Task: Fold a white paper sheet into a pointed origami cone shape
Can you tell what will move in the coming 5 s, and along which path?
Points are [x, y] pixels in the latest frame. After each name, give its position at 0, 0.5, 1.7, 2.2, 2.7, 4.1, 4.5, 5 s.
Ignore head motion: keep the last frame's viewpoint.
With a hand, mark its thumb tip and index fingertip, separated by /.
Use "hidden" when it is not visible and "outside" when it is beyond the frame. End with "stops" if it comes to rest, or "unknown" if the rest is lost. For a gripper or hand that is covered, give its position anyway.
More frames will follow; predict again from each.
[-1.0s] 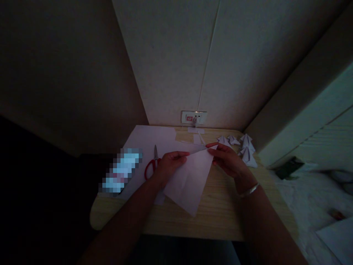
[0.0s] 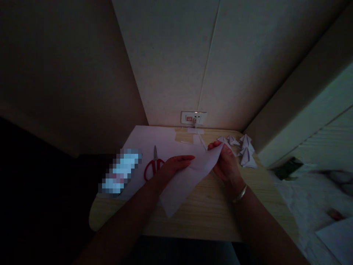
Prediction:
white folded paper sheet: [187, 177] [188, 181] [194, 181] [195, 183] [195, 181] [205, 184] [204, 178] [198, 164]
left hand: [191, 163]/[194, 158] [193, 164]/[195, 159] [192, 161]/[193, 161] [192, 161]/[193, 162] [191, 160]/[192, 160] [194, 171]/[195, 169] [191, 165]/[191, 161] [190, 161]/[190, 156]
right hand: [221, 144]/[215, 145] [221, 144]/[212, 143] [199, 150]/[199, 153] [205, 147]/[202, 147] [198, 153]/[198, 155] [205, 150]/[205, 151] [216, 141]/[217, 142] [200, 158]/[200, 156]

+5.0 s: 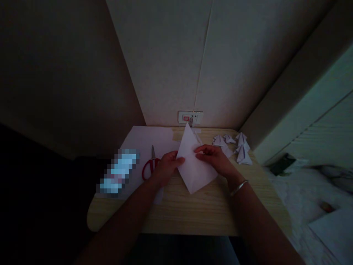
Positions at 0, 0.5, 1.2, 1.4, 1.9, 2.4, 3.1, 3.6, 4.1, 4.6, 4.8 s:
white folded paper sheet: [195, 162] [180, 150] [182, 144] [183, 143] [186, 143] [185, 143] [189, 148] [194, 148] [195, 146] stops
left hand: [187, 159]/[187, 155] [174, 150]/[174, 147] [178, 152]/[170, 136] [179, 151]/[180, 145] [184, 156]/[182, 144] [182, 155]/[181, 145] [181, 154]/[182, 150] [183, 155]/[179, 143] [180, 151]/[176, 143] [179, 149]/[179, 152] [178, 148]/[178, 151]
right hand: [197, 156]/[196, 154] [193, 172]/[187, 152] [194, 153]/[195, 157] [196, 151]/[199, 154] [197, 149]/[202, 153] [198, 148]/[204, 153] [196, 149]/[200, 150] [199, 146]/[201, 151] [201, 144]/[203, 150] stops

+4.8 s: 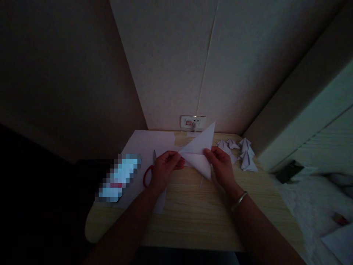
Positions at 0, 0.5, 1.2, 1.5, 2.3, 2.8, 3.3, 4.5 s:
white folded paper sheet: [199, 152] [201, 156] [201, 161] [201, 160] [191, 149] [189, 153] [191, 154] [191, 157]
left hand: [180, 154]/[181, 157] [182, 158]/[182, 156] [182, 158]/[178, 156] [183, 158]/[178, 156] [179, 156]/[175, 153] [188, 166]/[188, 154] [186, 166]/[190, 160] [187, 164]/[187, 155]
right hand: [205, 151]/[205, 154] [205, 151]/[207, 156] [207, 153]/[208, 155] [205, 153]/[207, 156] [199, 157]/[200, 158] [197, 159]/[201, 161] [197, 158]/[204, 160] [198, 157]/[198, 157]

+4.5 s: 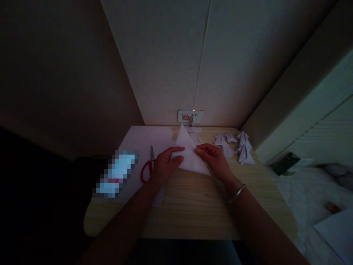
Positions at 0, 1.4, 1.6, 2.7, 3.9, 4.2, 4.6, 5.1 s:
white folded paper sheet: [188, 151] [196, 145] [195, 145] [196, 151] [188, 141] [189, 141] [188, 142] [189, 144]
left hand: [184, 158]/[184, 150] [179, 152]/[179, 155] [179, 153]/[178, 154] [186, 158]/[180, 156] [172, 146]/[171, 150] [174, 147]/[172, 150] [173, 147]/[171, 145] [176, 149]/[174, 146]
right hand: [195, 151]/[196, 151] [201, 146]/[203, 150] [200, 146]/[203, 151] [200, 147]/[205, 152] [196, 153]/[199, 146] [195, 152]/[198, 155] [193, 153]/[199, 157] [194, 153]/[200, 149]

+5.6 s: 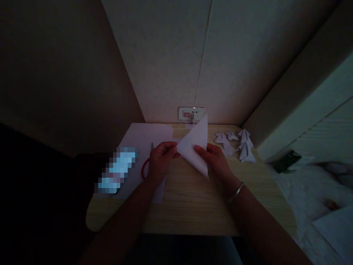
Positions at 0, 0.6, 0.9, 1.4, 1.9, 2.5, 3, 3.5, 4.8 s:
white folded paper sheet: [195, 144] [195, 143] [183, 139] [185, 142] [185, 143] [190, 145] [193, 144] [196, 144] [191, 148]
left hand: [178, 147]/[176, 145] [178, 147]/[175, 145] [169, 143]/[167, 138] [176, 148]/[173, 144] [177, 148]/[177, 142] [181, 150]/[178, 139] [176, 147]/[172, 137] [176, 147]/[176, 149] [184, 155]/[184, 156]
right hand: [196, 148]/[192, 148] [198, 145]/[198, 144] [198, 147]/[198, 147] [193, 149]/[198, 155] [193, 149]/[198, 153] [195, 147]/[197, 152] [199, 144]/[201, 150] [201, 144]/[203, 150] [196, 148]/[198, 154]

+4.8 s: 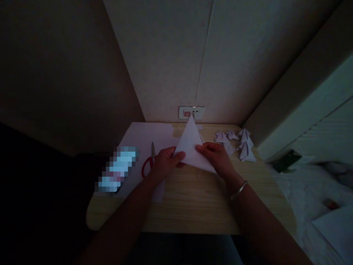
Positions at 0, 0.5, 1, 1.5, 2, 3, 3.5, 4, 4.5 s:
white folded paper sheet: [192, 147] [191, 149] [177, 136] [183, 139] [173, 136] [187, 139] [181, 139] [189, 139] [188, 139]
left hand: [185, 154]/[185, 155] [187, 156]/[186, 159] [178, 145]/[177, 148] [185, 149]/[183, 150] [174, 144]/[173, 148] [185, 148]/[183, 154] [183, 147]/[181, 154] [189, 151]/[186, 150] [190, 155]/[188, 154]
right hand: [197, 147]/[199, 153] [196, 148]/[199, 154] [194, 148]/[190, 151] [188, 151]/[191, 162] [211, 137]/[202, 144] [187, 151]/[189, 163] [209, 136]/[208, 151] [219, 133]/[214, 149] [240, 131]/[227, 143]

